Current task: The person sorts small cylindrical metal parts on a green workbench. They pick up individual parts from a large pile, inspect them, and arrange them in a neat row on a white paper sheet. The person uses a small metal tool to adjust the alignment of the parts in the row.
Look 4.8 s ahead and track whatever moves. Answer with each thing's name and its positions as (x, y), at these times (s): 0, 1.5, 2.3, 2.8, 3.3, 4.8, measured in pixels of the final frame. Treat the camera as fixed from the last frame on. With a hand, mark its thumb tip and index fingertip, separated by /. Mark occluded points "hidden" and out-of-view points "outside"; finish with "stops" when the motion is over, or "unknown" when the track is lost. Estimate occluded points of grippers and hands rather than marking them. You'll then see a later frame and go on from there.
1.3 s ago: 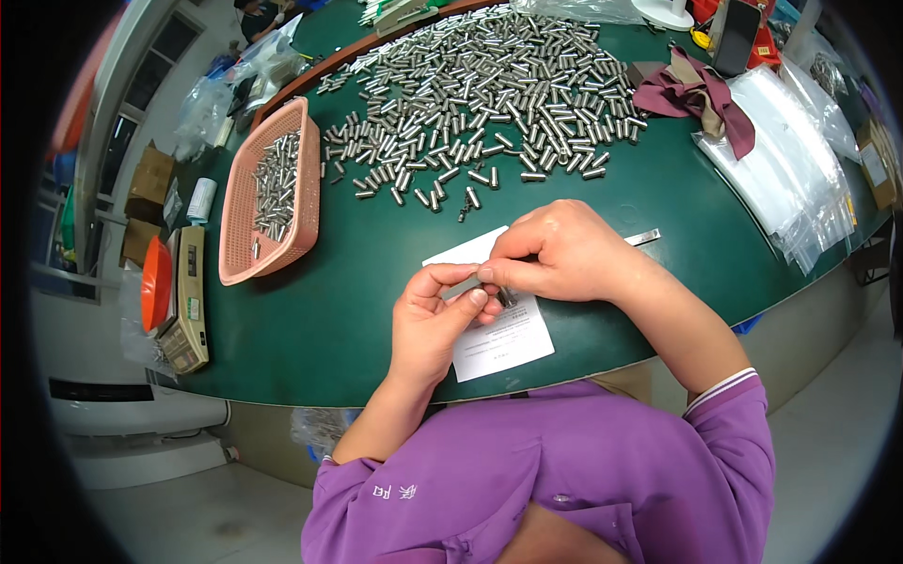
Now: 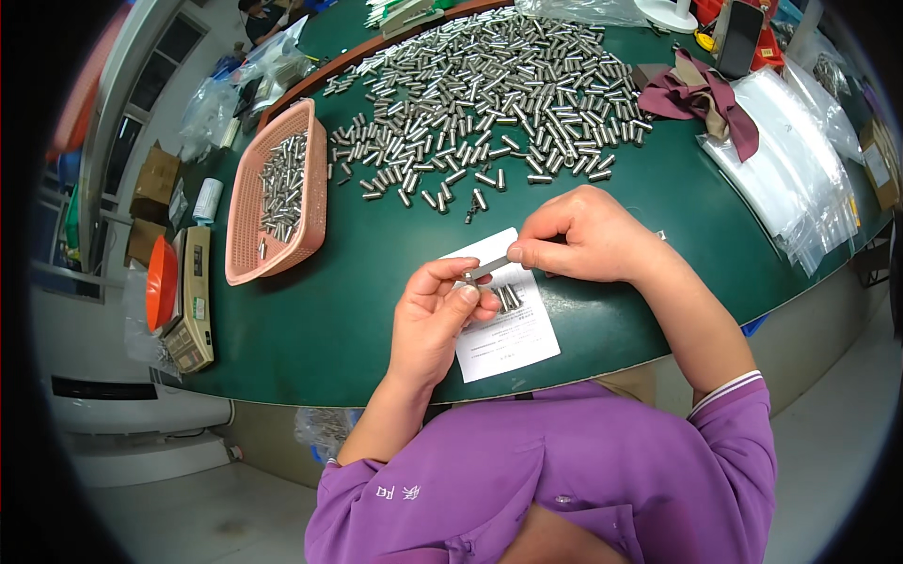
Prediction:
flat gray metal file: (501, 262) (486, 269) (521, 221) (518, 220) (517, 221) (482, 277)
flanged steel pin: (468, 279) (474, 281) (479, 302) stops
flanged steel pin: hidden hidden (500, 300) (500, 300) (486, 287) (478, 286)
left hand: (468, 287)/(471, 262) (463, 287)/(473, 260) (461, 316)/(472, 313) (498, 324)/(492, 283) (486, 308)/(478, 275) (483, 306)/(470, 275)
right hand: (520, 257)/(529, 253) (504, 260)/(517, 261) (522, 232)/(544, 224) (520, 232)/(541, 223) (525, 224)/(542, 226) (499, 266)/(512, 263)

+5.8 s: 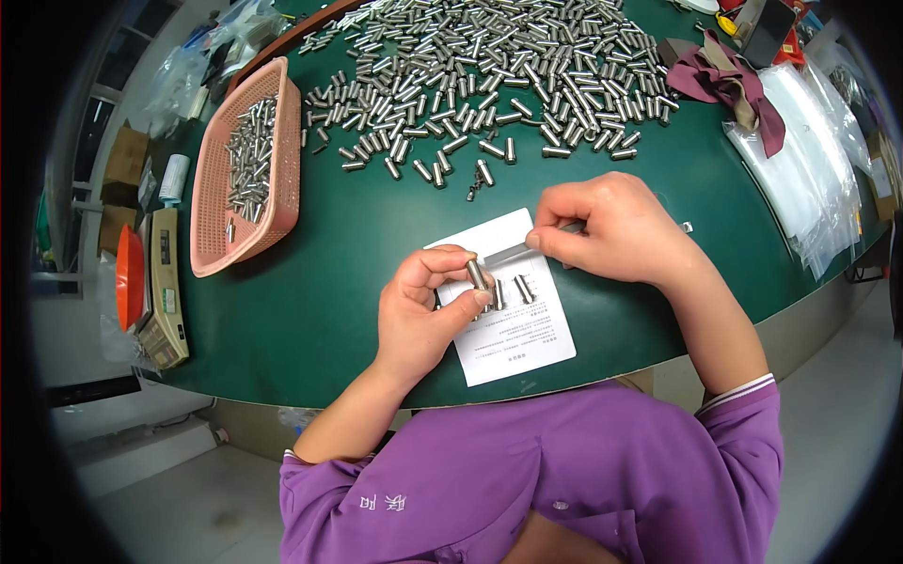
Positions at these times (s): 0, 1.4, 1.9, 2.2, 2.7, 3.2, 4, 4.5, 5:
flat gray metal file: (522, 250) (507, 248) (501, 243) (462, 275) (541, 203) (538, 180) (532, 327) stops
flanged steel pin: (476, 275) (471, 275) (461, 271) (473, 282) (461, 274) (496, 293) stops
left hand: (483, 298)/(467, 263) (480, 299)/(462, 262) (467, 290)/(447, 255) (478, 297)/(460, 260) (473, 300)/(457, 264) (494, 313)/(493, 271) (475, 344)/(476, 303) (471, 349)/(482, 305) (478, 332)/(482, 281)
right hand: (531, 243)/(545, 238) (528, 239)/(542, 236) (522, 234)/(536, 230) (490, 260)/(507, 253) (552, 200)/(564, 204) (555, 200)/(570, 192) (563, 332)/(546, 300) (561, 337)/(541, 301) (559, 340)/(539, 301)

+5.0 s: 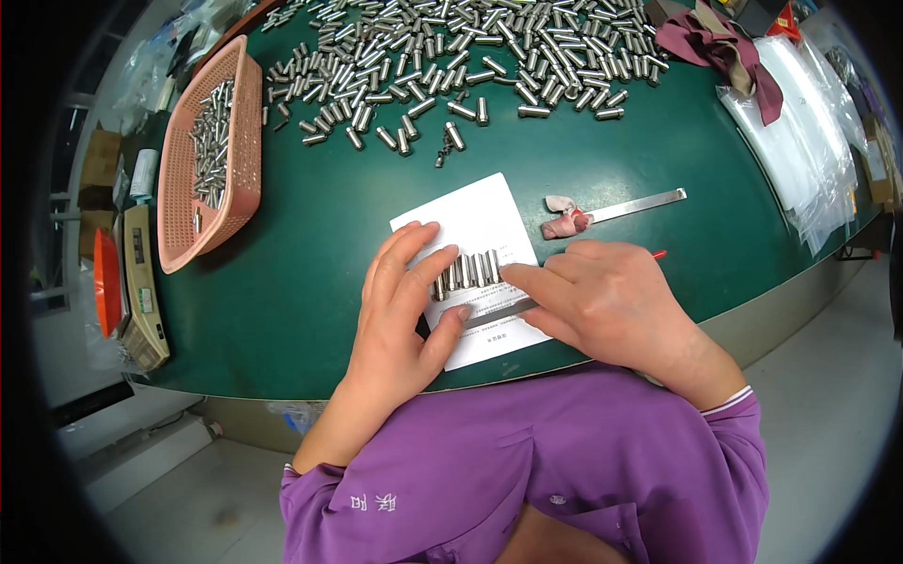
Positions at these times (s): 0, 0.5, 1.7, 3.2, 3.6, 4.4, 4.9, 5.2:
flat gray metal file: (511, 310) (506, 313) (487, 266) (447, 285) (459, 283) (434, 287) (607, 195) (602, 200)
flanged steel pin: (483, 269) (483, 269) (456, 267) (460, 280) (450, 278) (444, 277) (473, 282) (498, 266)
flanged steel pin: (442, 283) (441, 281) (422, 282) stops
left hand: (455, 312)/(456, 257) (458, 305)/(456, 256) (460, 287)/(446, 253) (452, 291)/(442, 260) (456, 293)/(436, 262) (447, 291)/(426, 256) (458, 297)/(462, 263) (465, 296)/(473, 252)
right hand: (543, 319)/(520, 277) (538, 321)/(514, 280) (514, 255)/(523, 238) (488, 268)/(500, 246) (494, 269)/(510, 243) (479, 269)/(496, 245) (628, 199)/(642, 192) (624, 202)/(639, 194)

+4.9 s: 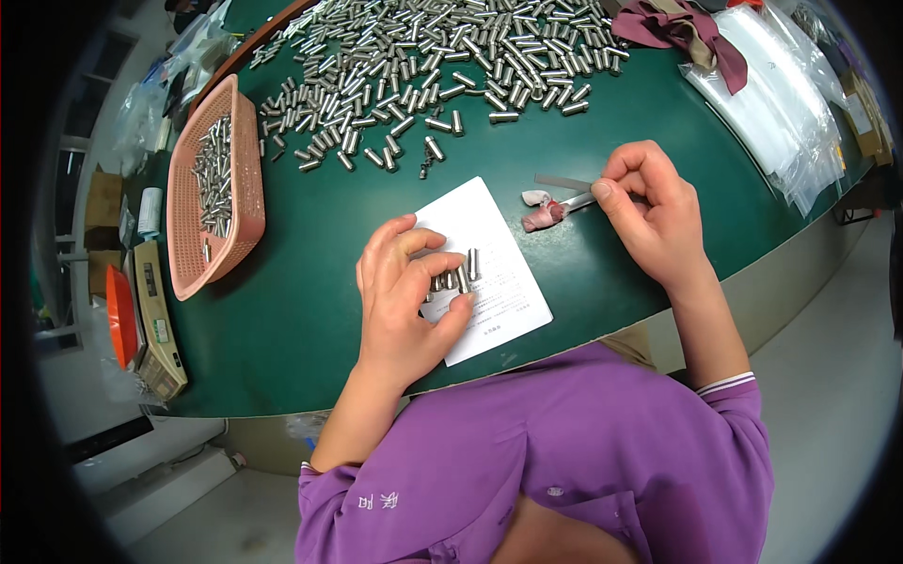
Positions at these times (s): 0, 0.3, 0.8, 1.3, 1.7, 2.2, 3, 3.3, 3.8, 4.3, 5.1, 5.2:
flat gray metal file: (578, 185) (575, 189) (576, 192) (578, 191) (556, 223) (547, 237) (552, 235) (549, 237) (498, 258) (462, 285) (492, 267) (450, 290)
flanged steel pin: (454, 278) (454, 278) (454, 278) (449, 275) (475, 271) (477, 270) (460, 265) (449, 261) (452, 267) (470, 279) stops
flanged steel pin: (463, 279) (484, 262) stops
left hand: (454, 298)/(453, 264) (460, 296)/(461, 253) (461, 290)/(460, 254) (459, 307)/(456, 283) (469, 307)/(464, 279) (473, 298)/(461, 259) (452, 286)/(447, 251) (446, 282)/(434, 246) (461, 291)/(440, 250) (473, 302)/(450, 267) stops
right hand: (599, 185)/(612, 177) (596, 188)/(609, 179) (596, 190)/(611, 180) (599, 188)/(613, 180) (577, 214)/(589, 204) (569, 229)/(576, 219) (572, 227)/(582, 213) (571, 232)/(582, 214) (523, 251)/(532, 228) (493, 272)/(506, 248) (502, 260)/(518, 238) (486, 273)/(501, 249)

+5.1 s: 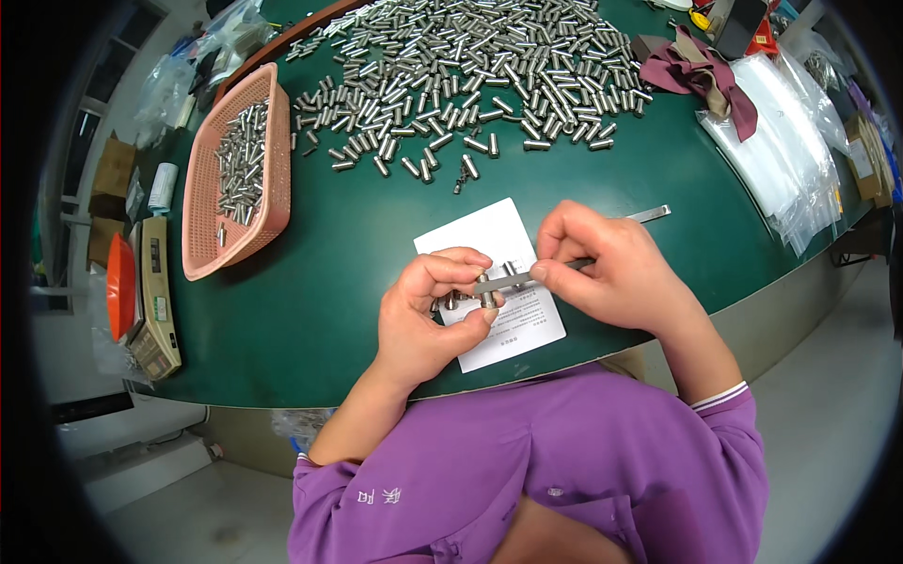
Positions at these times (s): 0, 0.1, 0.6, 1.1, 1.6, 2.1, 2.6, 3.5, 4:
flat gray metal file: (518, 279) (476, 297) (479, 293) (551, 237) (603, 200) (600, 203) (548, 263) (592, 216) (598, 208)
flanged steel pin: (485, 290) (490, 290) (488, 288) (456, 283) (494, 280) (497, 277) (490, 262) (487, 265) (500, 277)
left hand: (489, 312)/(472, 274) (491, 312)/(474, 275) (488, 309)/(469, 269) (471, 309)/(451, 268) (490, 300)/(485, 266) (501, 289)/(500, 259) (482, 282)/(475, 246) (487, 286)/(475, 254) (477, 304)/(473, 258)
right hand: (528, 274)/(543, 255) (512, 285)/(527, 264) (510, 280)/(524, 259) (569, 238)/(582, 221) (620, 201)/(631, 196) (618, 205)/(631, 197) (574, 255)/(582, 240) (607, 219)/(618, 207) (615, 209)/(627, 201)

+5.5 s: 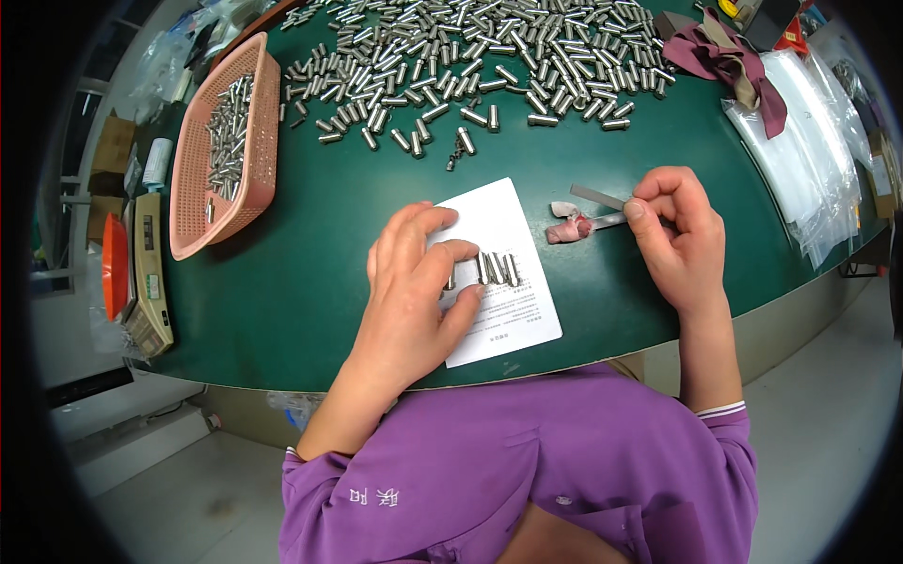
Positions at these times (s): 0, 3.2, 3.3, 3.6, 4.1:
flanged steel pin: (450, 276) (477, 266) stops
left hand: (466, 291)/(467, 255) (432, 298)/(436, 261) (435, 297)/(439, 261) (441, 297)/(438, 257) (450, 293)/(448, 257)

